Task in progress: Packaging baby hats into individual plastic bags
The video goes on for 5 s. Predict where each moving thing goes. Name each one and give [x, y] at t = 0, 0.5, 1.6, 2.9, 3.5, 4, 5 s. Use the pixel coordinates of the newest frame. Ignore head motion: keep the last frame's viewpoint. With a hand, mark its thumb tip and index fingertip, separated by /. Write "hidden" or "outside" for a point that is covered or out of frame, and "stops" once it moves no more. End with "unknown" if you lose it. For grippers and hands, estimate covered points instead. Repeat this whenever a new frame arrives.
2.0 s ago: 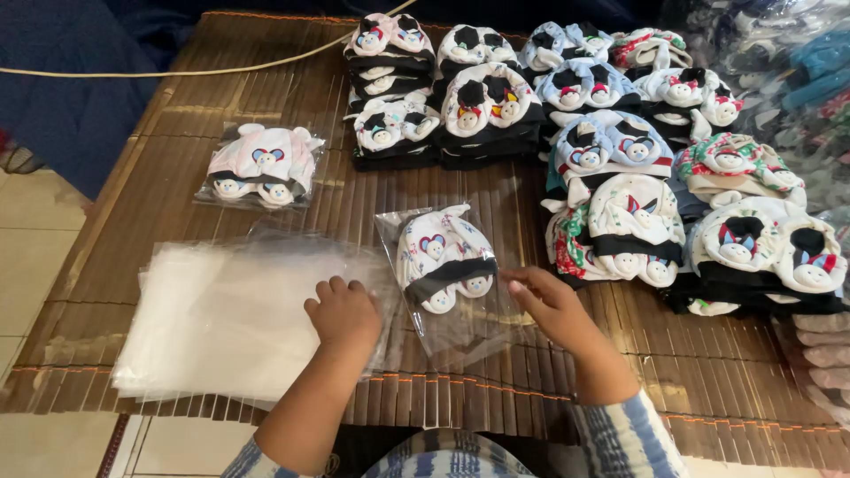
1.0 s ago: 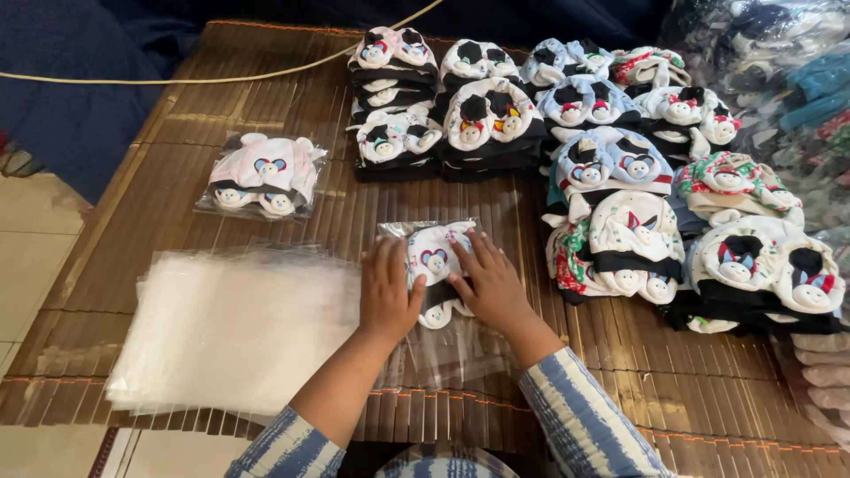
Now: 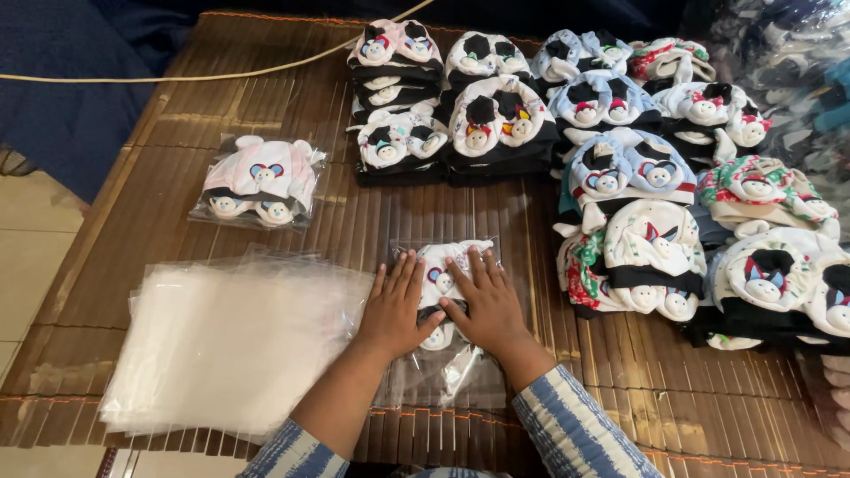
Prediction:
bagged white baby hat set with mouse face: [441, 289] [446, 301] [448, 301] [449, 297] [452, 294] [468, 281] [474, 284]
left hand: [441, 317]/[421, 261] [431, 302]/[412, 255] [378, 324]/[372, 325] [384, 319]/[386, 312] [390, 329]/[383, 297] [398, 304]/[401, 277] [403, 339]/[409, 300]
right hand: [441, 303]/[448, 260] [469, 287]/[478, 254] [505, 325]/[509, 320] [505, 332]/[503, 329] [508, 334]/[507, 328] [531, 313]/[530, 302] [534, 327]/[534, 325]

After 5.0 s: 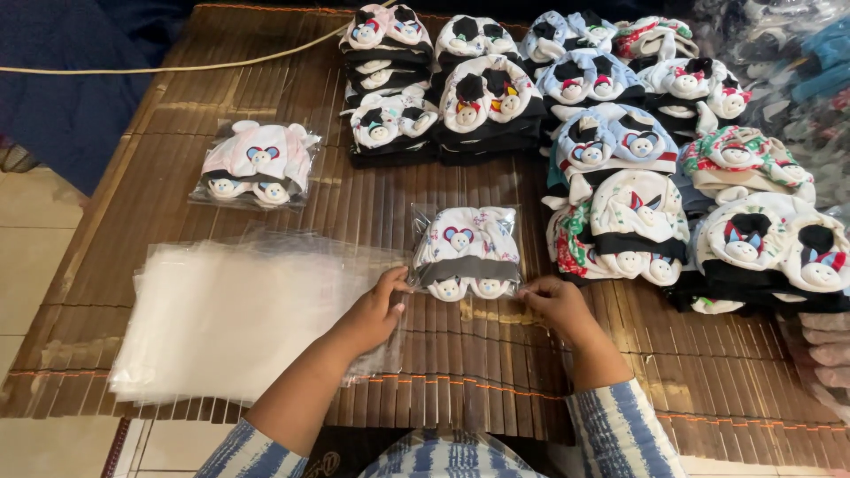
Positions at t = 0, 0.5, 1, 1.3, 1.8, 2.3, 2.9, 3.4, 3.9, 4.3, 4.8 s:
bagged white baby hat set with mouse face: [465, 254] [464, 257] [462, 253] [461, 255] [460, 255] [460, 255] [460, 255] [459, 256] [458, 255] [460, 256] [445, 266]
left hand: [398, 309]/[403, 272] [427, 264]/[426, 242] [461, 243]/[452, 207] [460, 244]/[449, 211] [458, 244]/[448, 213] [457, 245]/[447, 214] [457, 245]/[447, 215] [458, 244]/[447, 214] [459, 245]/[442, 207] [421, 239]/[404, 223] [411, 255]/[398, 252]
right hand: [524, 296]/[524, 295] [491, 245]/[501, 228] [464, 245]/[468, 211] [463, 246]/[465, 213] [462, 246]/[465, 215] [462, 247]/[465, 217] [462, 247]/[465, 217] [462, 247]/[466, 216] [465, 249]/[465, 214] [439, 313]/[435, 257] [422, 319]/[419, 277]

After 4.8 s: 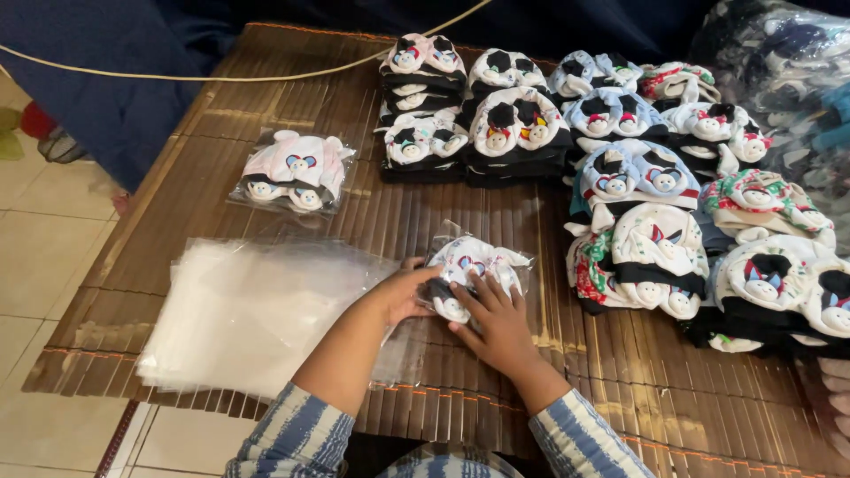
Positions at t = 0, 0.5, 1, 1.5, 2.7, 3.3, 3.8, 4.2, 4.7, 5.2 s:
bagged white baby hat set with mouse face: [474, 276] [459, 271] [425, 261] [329, 147] [288, 141] stops
white eared baby hat with teal gnome: [425, 142] [425, 142] [425, 142] [425, 142] [425, 142] [425, 142] [425, 138] [430, 130] [423, 177] [446, 247]
white baby bootie with teal gnome: [406, 143] [406, 143] [406, 143] [406, 143] [406, 143] [406, 143] [400, 139] [410, 122] [401, 170] [424, 242]
white baby bootie with teal gnome: [448, 141] [448, 141] [448, 141] [448, 141] [448, 141] [448, 141] [444, 135] [448, 133] [447, 180] [468, 248]
left hand: [442, 263]/[427, 259] [428, 273]/[411, 258] [395, 268]/[378, 246] [284, 163]/[271, 127] [304, 196]/[335, 164] [405, 155]/[396, 162] [408, 140]/[406, 152] [416, 137]/[406, 126] [406, 192]/[394, 178] [436, 254]/[413, 241]
right hand: [450, 326]/[450, 284] [448, 325]/[441, 285] [427, 297]/[404, 270] [378, 351]/[370, 315] [383, 349]/[372, 314] [381, 342]/[379, 318] [385, 341]/[383, 318] [387, 344]/[383, 319] [450, 276]/[439, 273] [470, 243]/[476, 247]

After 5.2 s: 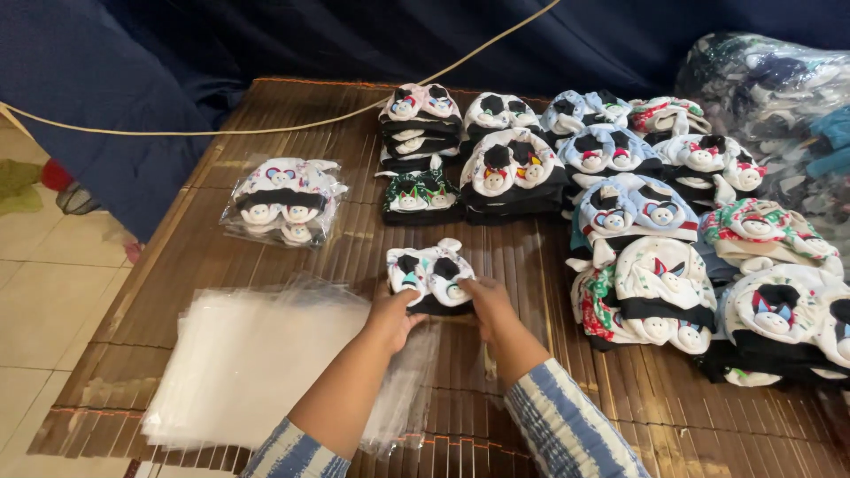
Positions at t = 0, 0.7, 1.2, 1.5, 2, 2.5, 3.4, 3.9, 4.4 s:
white eared baby hat with teal gnome: [430, 279] [476, 324] [479, 324] [481, 322] [481, 319] [482, 312] [485, 318] [488, 322] [476, 317]
white baby bootie with teal gnome: [408, 276] [458, 332] [392, 330] [386, 336] [386, 336] [386, 336] [386, 336] [387, 322] [494, 315]
white baby bootie with teal gnome: [452, 279] [500, 333] [546, 326] [554, 335] [561, 333] [493, 338] [507, 359] stops
left hand: [420, 288]/[397, 275] [449, 341]/[443, 326] [381, 332]/[372, 312] [468, 366]/[472, 335] [471, 329]/[476, 320] [469, 317]/[478, 304] [414, 357]/[403, 335] [477, 348]/[475, 338] [461, 355]/[463, 340]
right hand: [454, 274]/[461, 276] [487, 375]/[490, 330] [564, 329]/[558, 319] [573, 336]/[567, 327] [569, 343]/[574, 319] [486, 361]/[474, 334] [411, 362]/[410, 333] [393, 345]/[383, 319] [516, 317]/[511, 306]

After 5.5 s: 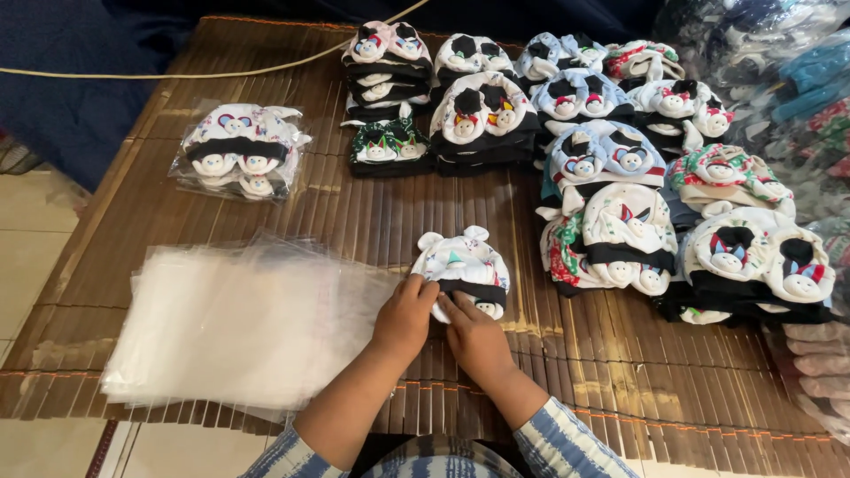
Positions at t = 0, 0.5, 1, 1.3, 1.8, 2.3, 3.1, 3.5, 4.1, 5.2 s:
white baby bootie with teal gnome: [444, 304] [438, 312] [434, 313] [432, 313] [431, 316] [436, 319] [438, 323] [437, 330] [440, 325] [433, 318]
white baby bootie with teal gnome: [487, 308] [487, 308] [487, 308] [487, 308] [487, 308] [483, 314] [476, 325] hidden hidden [470, 322]
left hand: [431, 297]/[434, 294] [425, 301]/[444, 280] [420, 296]/[419, 290] [419, 305]/[419, 292] [415, 305]/[422, 292] [408, 309]/[420, 304] [430, 302]/[433, 305] [436, 311]/[436, 313] [436, 311]/[459, 282] [425, 322]/[448, 291]
right hand: [450, 323]/[439, 296] [441, 325]/[437, 309] [440, 320]/[429, 301] [439, 320]/[432, 303] [438, 326]/[433, 305] [459, 338]/[446, 321] [440, 330]/[440, 332] [448, 334]/[455, 334] [469, 327]/[471, 326] [469, 318]/[462, 296]

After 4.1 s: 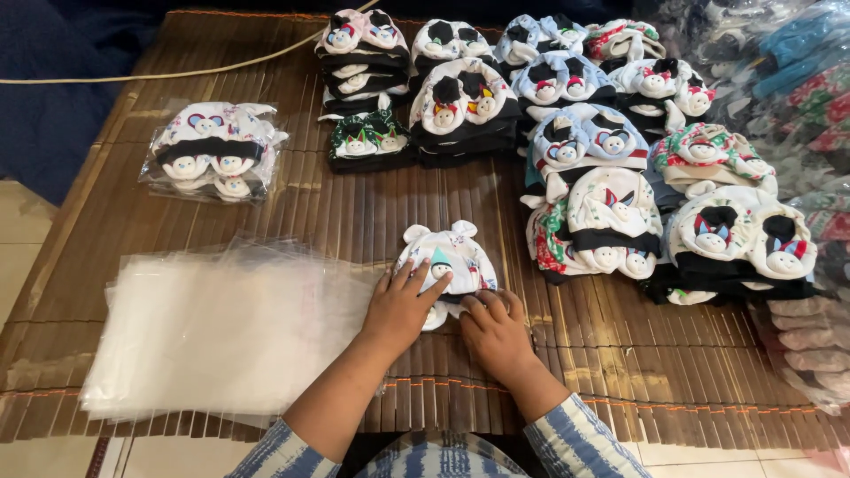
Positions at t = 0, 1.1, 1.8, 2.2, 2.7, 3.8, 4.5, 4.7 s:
left hand: [427, 302]/[449, 272] [417, 313]/[438, 282] [404, 267]/[399, 264] [394, 255]/[390, 258] [436, 254]/[437, 227] [447, 277]/[438, 237] [447, 278]/[434, 235] [420, 266]/[393, 244]
right hand: [460, 316]/[462, 316] [460, 308]/[453, 286] [477, 265]/[482, 259] [496, 266]/[504, 267] [460, 256]/[457, 229] [451, 269]/[440, 245] [460, 273]/[459, 246] [473, 272]/[491, 267]

